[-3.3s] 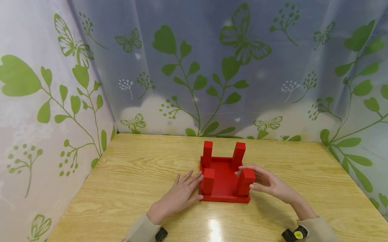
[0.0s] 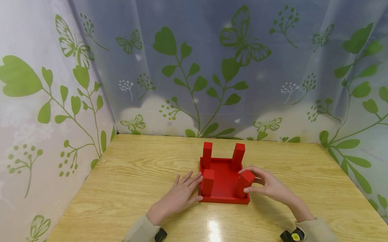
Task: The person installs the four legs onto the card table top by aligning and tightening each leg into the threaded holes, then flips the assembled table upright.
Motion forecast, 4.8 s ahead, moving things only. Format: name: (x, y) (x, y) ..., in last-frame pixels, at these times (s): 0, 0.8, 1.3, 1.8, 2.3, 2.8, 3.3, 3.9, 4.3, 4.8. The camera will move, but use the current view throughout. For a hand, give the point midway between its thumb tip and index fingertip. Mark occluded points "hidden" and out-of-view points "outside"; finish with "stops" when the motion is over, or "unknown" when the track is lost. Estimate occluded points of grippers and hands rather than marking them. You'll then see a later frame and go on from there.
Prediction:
right hand: (240, 178) (240, 176) (242, 176) (238, 177) (241, 175) (242, 175) (250, 164) (247, 162) (242, 173) (241, 177)

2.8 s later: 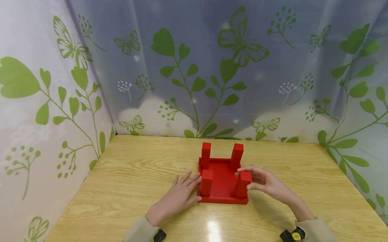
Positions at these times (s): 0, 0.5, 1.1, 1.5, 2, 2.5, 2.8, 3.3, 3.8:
red miniature table: (222, 181) (222, 181) (222, 181) (222, 181) (222, 181) (221, 179) (222, 178) (223, 173) (220, 168)
red square table leg: (243, 185) (242, 184) (242, 184) (242, 184) (242, 184) (243, 185) (243, 182) (244, 172) (240, 160)
left hand: (201, 184) (197, 175) (195, 163) (199, 168) (200, 171) (200, 168) (200, 164) (198, 160) (195, 158)
right hand: (240, 175) (249, 164) (245, 162) (241, 173) (240, 177) (241, 172) (241, 173) (242, 167) (242, 163)

